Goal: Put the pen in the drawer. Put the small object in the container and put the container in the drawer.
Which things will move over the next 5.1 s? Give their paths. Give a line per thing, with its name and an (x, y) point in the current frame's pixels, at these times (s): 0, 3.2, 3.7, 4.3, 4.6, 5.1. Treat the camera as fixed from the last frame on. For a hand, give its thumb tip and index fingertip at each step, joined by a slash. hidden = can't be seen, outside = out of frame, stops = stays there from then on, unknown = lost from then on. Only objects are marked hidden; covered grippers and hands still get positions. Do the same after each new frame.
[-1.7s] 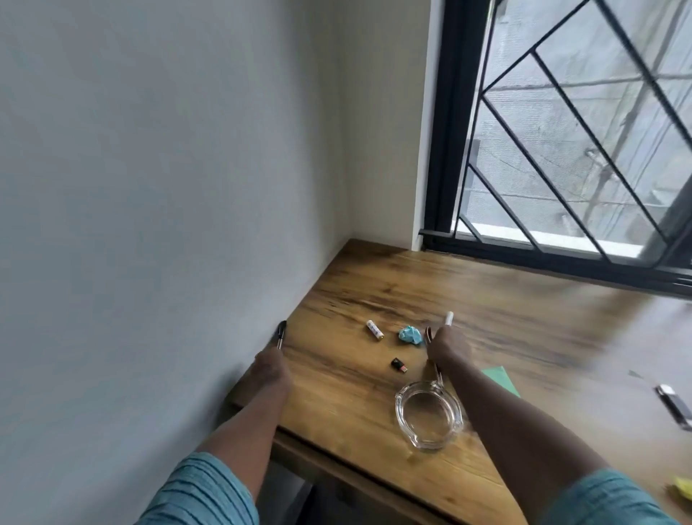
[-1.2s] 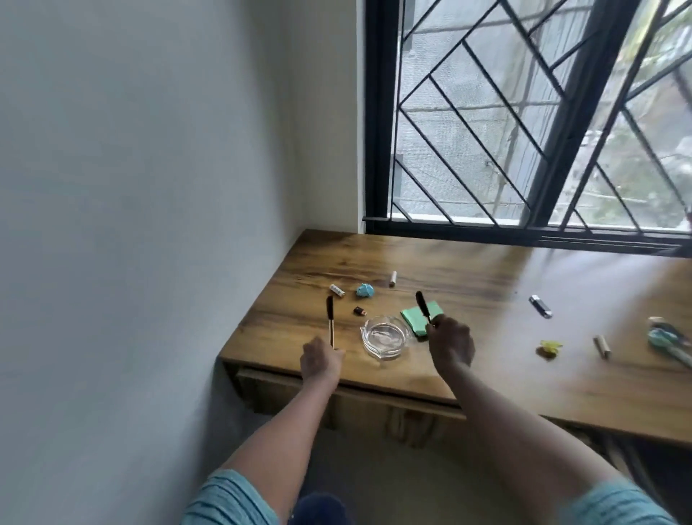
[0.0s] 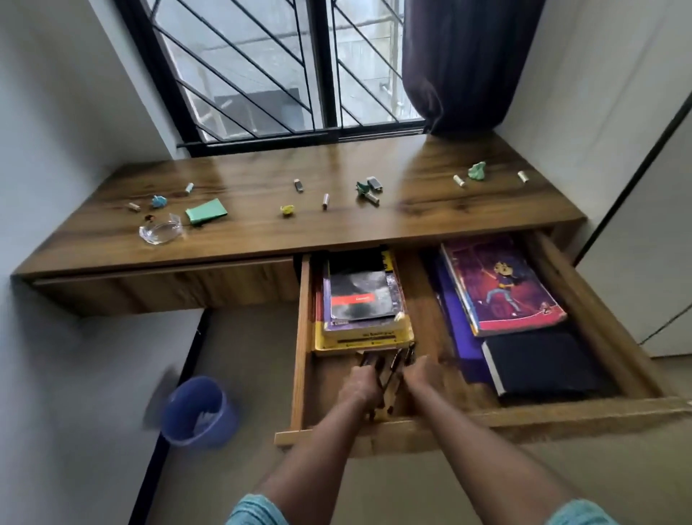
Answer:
wooden drawer with books: (460, 341) (452, 251) (460, 240) hidden hidden hidden
white AA battery: (458, 181) (458, 181) (458, 181) (456, 184) (454, 186) (330, 162)
left hand: (380, 398)/(379, 394) (382, 235)/(379, 246) (417, 204)/(404, 211) (464, 176)/(450, 173) (457, 176)/(448, 177) (330, 155)/(329, 155)
right hand: (409, 370)/(413, 373) (454, 223)/(461, 238) (503, 198)/(504, 206) (527, 158)/(531, 171) (511, 157)/(517, 154) (351, 143)/(347, 143)

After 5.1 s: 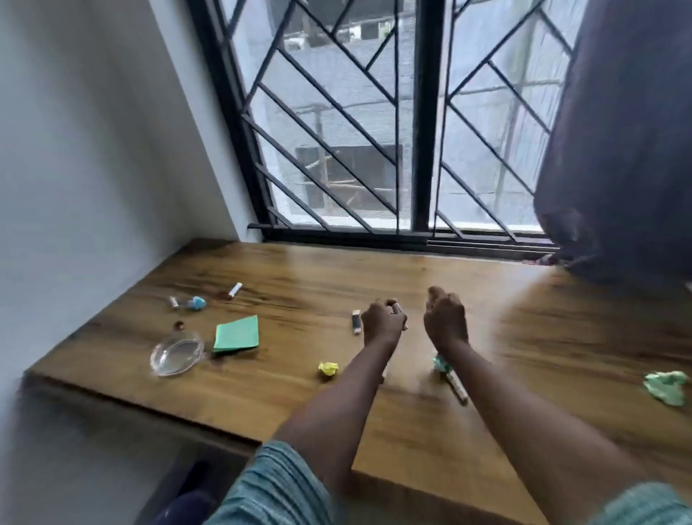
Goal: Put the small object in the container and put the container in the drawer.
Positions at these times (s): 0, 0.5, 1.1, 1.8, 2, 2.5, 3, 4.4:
white AA battery: (399, 314) (185, 342) (176, 364) (171, 358) stops
white AA battery: (380, 367) (380, 367) (380, 367) (380, 367) (380, 367) (370, 350) (361, 335) hidden
white AA battery: (457, 386) (457, 386) (457, 386) (457, 386) (457, 386) (453, 376) (416, 312) hidden
left hand: (398, 312)/(399, 306) (187, 341)/(183, 341) (152, 334)/(159, 337) (207, 325)/(213, 331) (304, 351)/(303, 354) (380, 357)/(379, 356) (360, 333)/(358, 340) (161, 329)/(160, 335)
right hand: (434, 299)/(429, 292) (203, 333)/(208, 321) (174, 329)/(179, 332) (224, 338)/(225, 339) (320, 356)/(318, 347) (457, 381)/(460, 379) (412, 316)/(418, 317) (184, 334)/(189, 328)

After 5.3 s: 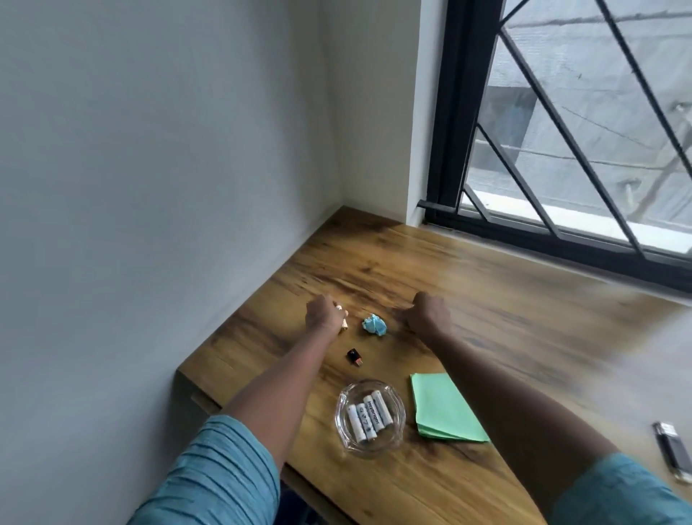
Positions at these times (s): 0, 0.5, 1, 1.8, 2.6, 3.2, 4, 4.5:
white AA battery: (342, 317) (356, 368) hidden hidden hidden hidden hidden hidden
white AA battery: (400, 353) (383, 384) hidden hidden hidden hidden hidden hidden
left hand: (343, 309)/(333, 304) (363, 381)/(350, 365) (373, 397)/(367, 385) (340, 441)/(340, 429) outside/(345, 511) outside outside outside
right hand: (408, 310)/(415, 310) (371, 394)/(370, 386) (383, 430)/(365, 429) (408, 498)/(398, 462) outside outside outside outside

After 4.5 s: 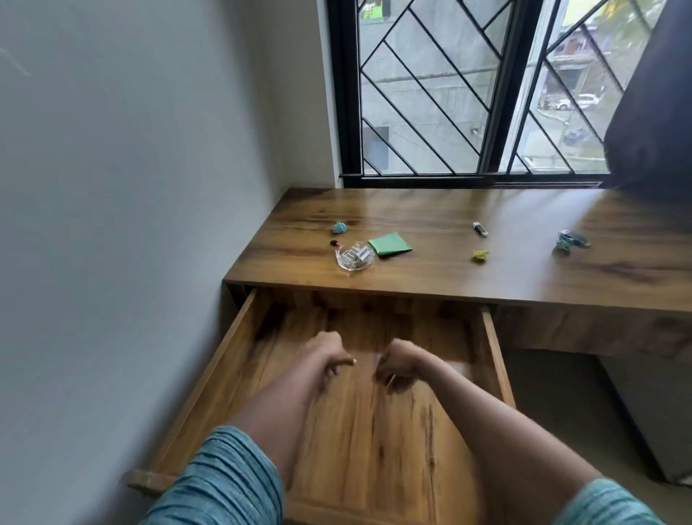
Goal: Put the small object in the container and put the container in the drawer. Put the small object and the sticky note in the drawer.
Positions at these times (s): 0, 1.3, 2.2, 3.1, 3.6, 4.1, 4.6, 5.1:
clear glass bowl: (355, 255) (357, 255) (358, 258) (422, 378) (452, 476) (451, 467) stops
left hand: (358, 361)/(342, 371) (367, 262)/(357, 242) (366, 269)/(335, 242) (429, 408)/(392, 336) (450, 517)/(436, 427) (444, 503)/(439, 420) (499, 429)/(492, 387) (579, 327)/(566, 301)
right hand: (377, 377)/(379, 379) (362, 243)/(366, 239) (365, 246)/(368, 250) (430, 360)/(433, 362) (478, 456)/(469, 454) (482, 454)/(472, 451) (493, 410)/(489, 403) (605, 319)/(598, 317)

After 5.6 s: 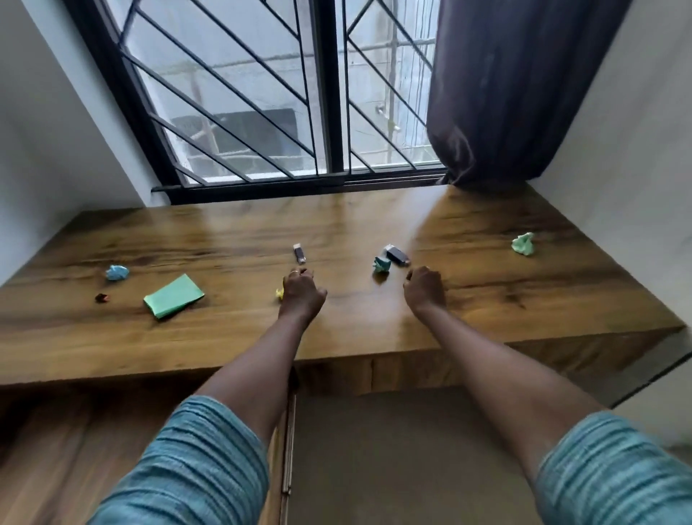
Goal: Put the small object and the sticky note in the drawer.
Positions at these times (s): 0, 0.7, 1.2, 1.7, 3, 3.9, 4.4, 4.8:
slim black USB drive: (299, 253) (303, 250) (301, 286) (186, 413) outside outside stops
wide black USB drive: (397, 254) (392, 249) (394, 273) (266, 406) outside outside stops
tiny black USB adapter: (102, 298) (102, 298) (102, 298) (102, 298) (102, 298) (102, 298) (73, 324) (57, 340)
left hand: (319, 287)/(307, 270) (299, 251)/(286, 250) (307, 299)/(292, 289) (184, 432)/(169, 413) outside (21, 494)/(16, 505) (54, 330)/(57, 319) (39, 344)/(44, 330)
right hand: (411, 277)/(415, 276) (396, 253)/(388, 239) (389, 283)/(395, 262) (255, 424)/(269, 384) outside (63, 436)/(77, 430) (89, 308)/(93, 296) (75, 321)/(76, 317)

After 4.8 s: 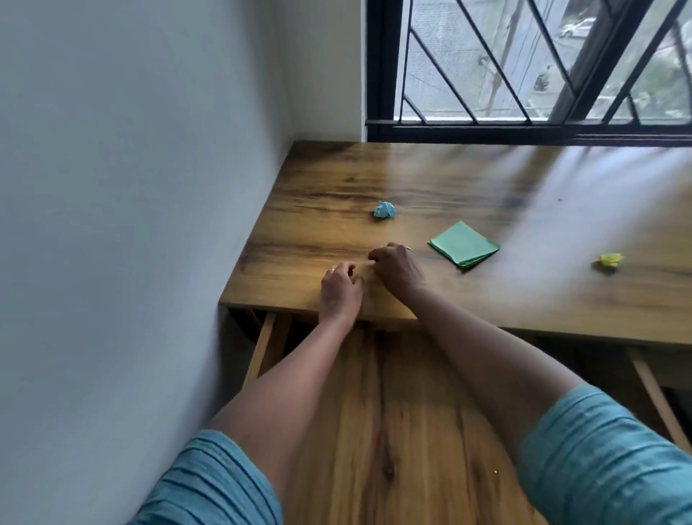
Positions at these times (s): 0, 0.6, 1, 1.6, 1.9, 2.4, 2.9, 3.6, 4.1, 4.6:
tiny black USB adapter: (354, 272) (375, 459) outside outside stops
green sticky note pad: (464, 245) (464, 245) (464, 245) (464, 245) (464, 245) (464, 244) (461, 247) (355, 402) outside outside
left hand: (357, 273)/(351, 259) (372, 467)/(373, 469) outside outside/(344, 524) (387, 384)/(391, 372) (446, 256)/(433, 240) (441, 254)/(427, 236) (321, 412)/(322, 399) outside outside
right hand: (383, 255)/(371, 250) (386, 457)/(377, 446) outside outside (475, 401)/(455, 391) (480, 249)/(488, 257) (490, 259)/(489, 260) (373, 420)/(376, 418) outside outside

